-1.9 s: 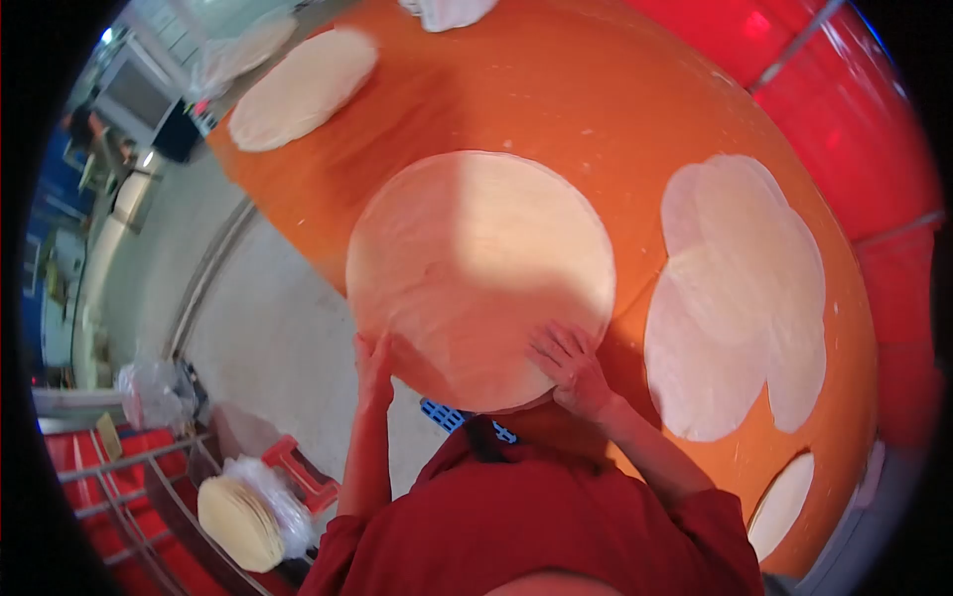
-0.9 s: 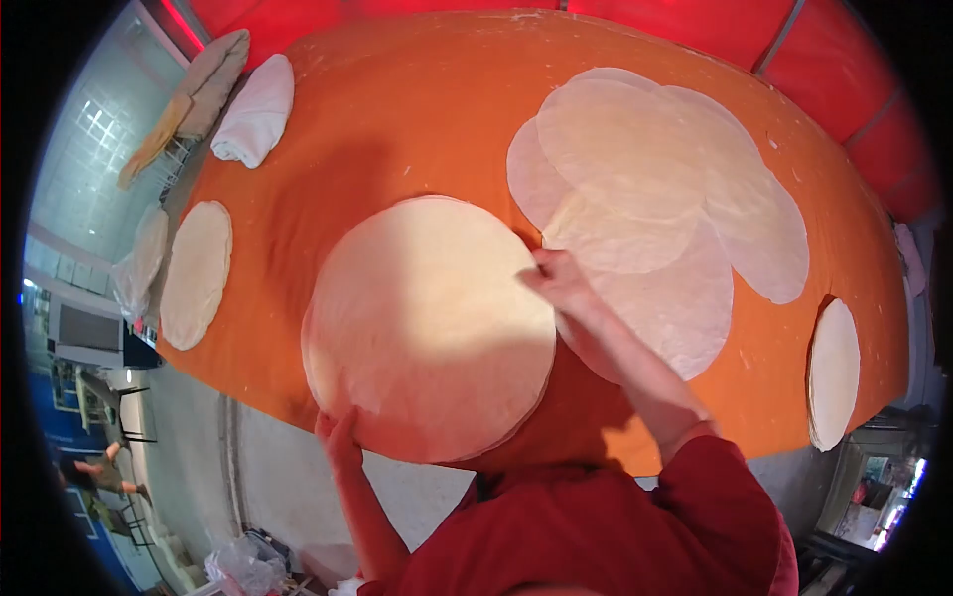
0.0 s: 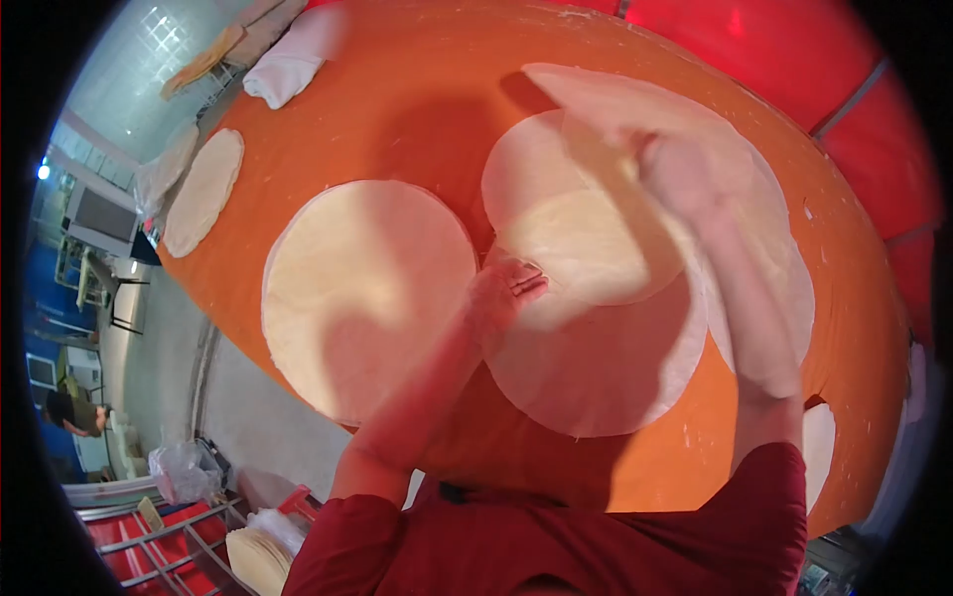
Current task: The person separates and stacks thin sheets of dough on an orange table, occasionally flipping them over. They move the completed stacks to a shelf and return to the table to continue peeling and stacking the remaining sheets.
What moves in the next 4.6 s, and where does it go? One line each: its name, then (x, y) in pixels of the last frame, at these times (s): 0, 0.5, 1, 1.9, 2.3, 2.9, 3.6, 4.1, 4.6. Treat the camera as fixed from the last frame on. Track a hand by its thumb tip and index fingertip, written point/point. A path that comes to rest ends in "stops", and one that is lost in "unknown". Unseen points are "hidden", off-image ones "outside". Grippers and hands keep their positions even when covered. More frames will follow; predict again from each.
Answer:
thin round dough sheet: (633, 127) (580, 173) (587, 293) (582, 348) (575, 345) hidden hidden hidden hidden
thin round dough sheet: (752, 209) (752, 209) (752, 209) (733, 210) (732, 184) (559, 357) (600, 354) (724, 273) (722, 370)
thin round dough sheet: (596, 325) (596, 325) (596, 325) hidden hidden hidden (547, 362) (576, 353) (573, 374)
left hand: (525, 266)/(530, 263) (521, 289)/(521, 264) (496, 357)/(505, 346) (499, 385)/(495, 375) (492, 402)/(475, 365) (507, 431)/(495, 359) (491, 377)/(498, 352) (489, 401)/(482, 375) (549, 306)/(572, 333)
right hand: (646, 167)/(644, 164) (606, 250)/(594, 229) (599, 400)/(593, 374) (700, 260)/(729, 240) (746, 216)/(743, 218) (612, 446)/(605, 412) (635, 446)/(637, 402) (844, 334)/(836, 326) (829, 473)/(824, 430)

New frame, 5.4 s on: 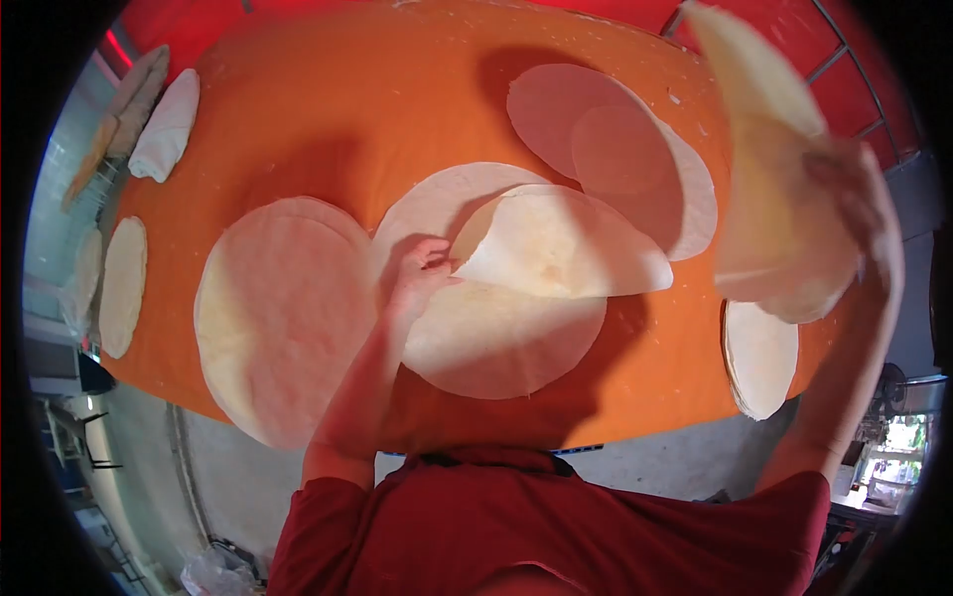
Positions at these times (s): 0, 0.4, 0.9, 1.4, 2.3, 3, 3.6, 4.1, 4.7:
thin round dough sheet: (774, 186) (703, 181) (569, 259) (542, 294) (491, 287) (494, 280) (334, 258) hidden hidden
thin round dough sheet: (488, 305) (488, 305) (488, 305) (488, 305) (398, 280) (425, 300) hidden hidden hidden
left hand: (451, 254)/(453, 248) (502, 254)/(504, 232) (462, 360)/(452, 331) (461, 384)/(458, 347) (410, 323)/(422, 305) (422, 320)/(411, 302) (305, 313)/(302, 291) (246, 416)/(247, 415) (238, 417)/(242, 413)
right hand: (832, 181)/(819, 148) (788, 165)/(783, 146) (601, 339)/(593, 326) (539, 365)/(543, 328) (452, 393)/(468, 327) (490, 343)/(482, 303) (436, 389)/(394, 343) (320, 419)/(294, 401) (339, 265)/(356, 234)

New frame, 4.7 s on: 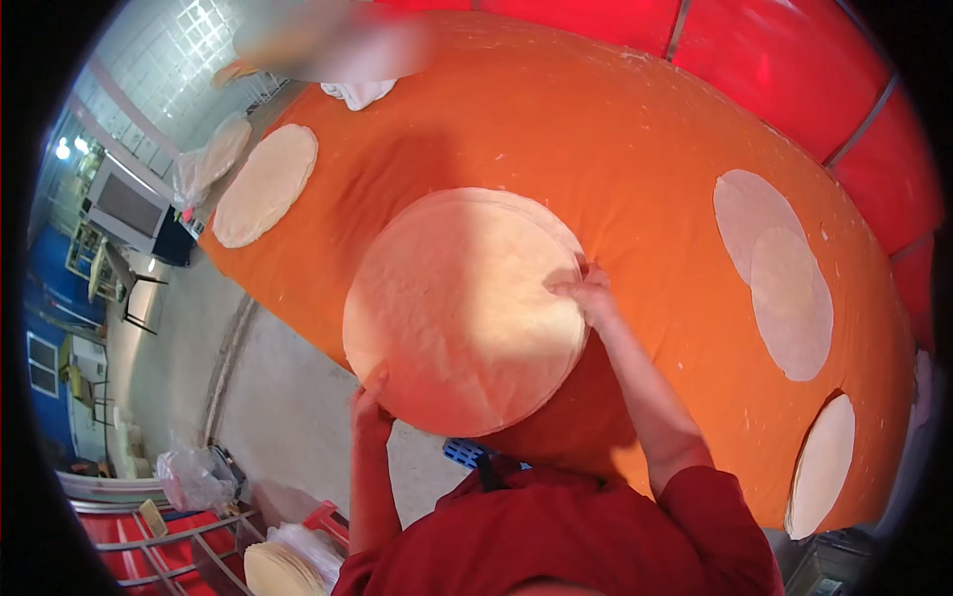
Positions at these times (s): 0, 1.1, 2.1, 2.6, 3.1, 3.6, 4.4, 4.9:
large stack of dough sheets: (466, 310) (481, 304) (609, 321) (611, 319) (604, 318) (610, 319) (700, 344) (676, 367)
left hand: (383, 374)/(383, 371) (393, 359)/(383, 352) (511, 329)/(523, 317) (522, 330)/(507, 304) (498, 302)/(532, 322) (527, 333)/(502, 297) (605, 333)/(608, 315) (623, 339)/(624, 323)
right hand: (550, 278)/(567, 257) (570, 275)/(573, 263) (542, 374)/(586, 290) (548, 345)/(551, 309) (553, 352)/(565, 318) (544, 368)/(546, 336) (799, 397)/(807, 368) (734, 414)/(741, 407)

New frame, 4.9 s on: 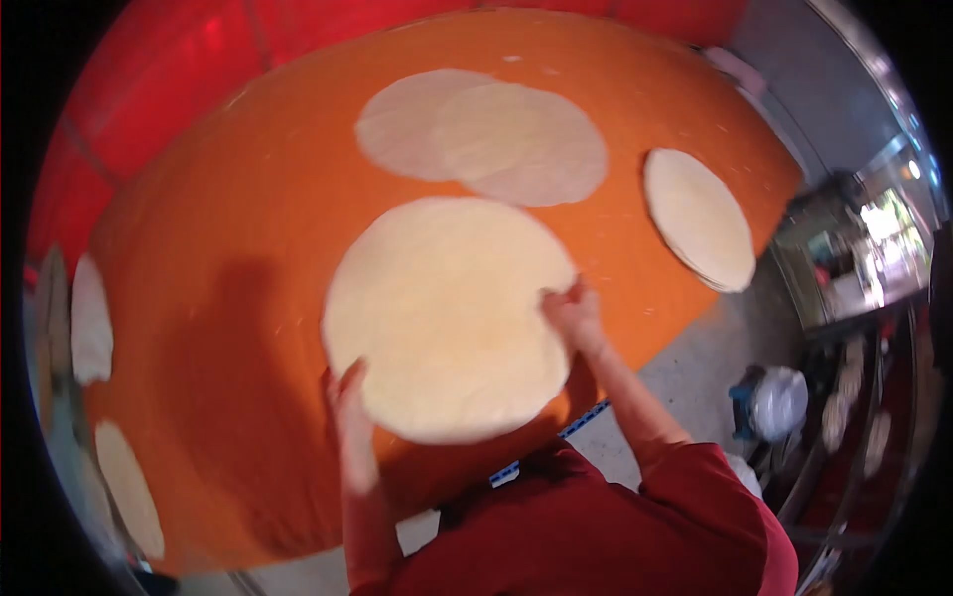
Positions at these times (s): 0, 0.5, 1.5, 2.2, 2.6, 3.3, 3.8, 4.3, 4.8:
large stack of dough sheets: (451, 319) (633, 222) (703, 222) (696, 217) stops
thin round dough sheet: (521, 145) (521, 145) (521, 145) (521, 145) (514, 138) (494, 216) (496, 215) (556, 133) (533, 255)
thin round dough sheet: (432, 124) (432, 124) (432, 124) (432, 124) (432, 124) (483, 155) (488, 217) (551, 136) (512, 271)
left hand: (368, 365)/(360, 348) (564, 239)/(532, 215) (654, 221)/(636, 202) (547, 204)/(533, 197) (475, 192)/(472, 193) (490, 288)/(496, 287) (476, 288)/(486, 285) (477, 249)/(459, 247) (445, 287)/(430, 278)
right hand: (550, 290)/(552, 276) (680, 207)/(680, 186) (751, 225)/(742, 225) (640, 184)/(632, 158) (554, 150)/(553, 148) (541, 170)/(531, 168) (508, 290)/(502, 276) (628, 92)/(608, 73) (622, 220)/(615, 208)

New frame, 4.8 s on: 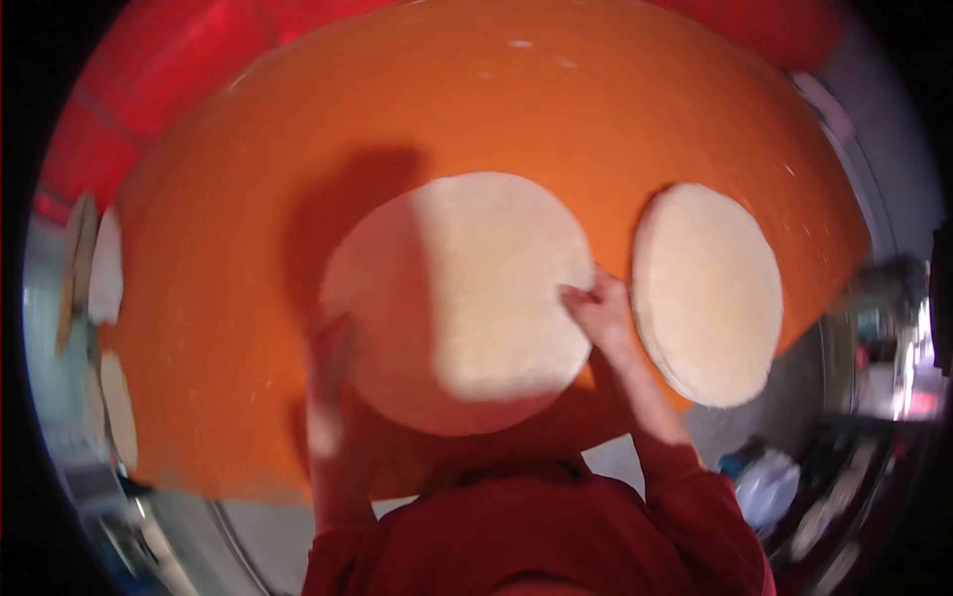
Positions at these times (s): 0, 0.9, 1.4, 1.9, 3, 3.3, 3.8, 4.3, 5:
large stack of dough sheets: (707, 295) (719, 294) (722, 299) (705, 300) outside outside outside outside outside
left hand: (349, 322)/(342, 307) (645, 295)/(619, 271) (664, 276)/(652, 261) (660, 291)/(644, 269) outside outside outside outside outside
right hand: (571, 289)/(568, 270) (772, 308)/(786, 300) (767, 300)/(762, 294) (773, 313)/(764, 298) (338, 591)/(335, 579) (275, 588)/(271, 582) outside outside outside

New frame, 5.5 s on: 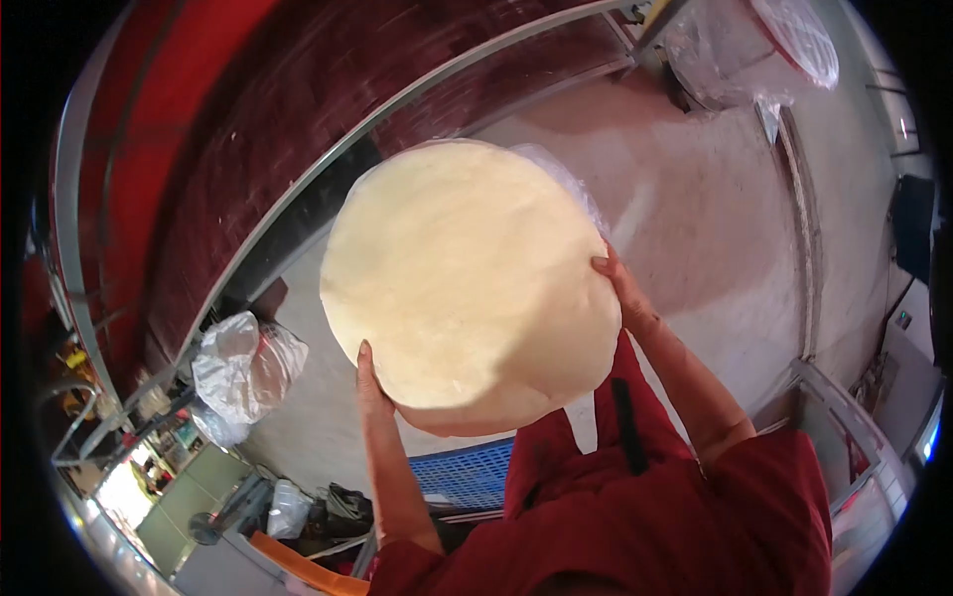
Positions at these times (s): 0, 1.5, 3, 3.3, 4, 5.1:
torn dough sheet: (743, 580) (743, 580) (743, 580) (743, 580) outside (728, 511)
left hand: (360, 346)/(375, 331) (465, 511)/(464, 513) unknown
right hand: (595, 259)/(590, 235) (676, 105)/(679, 100) unknown

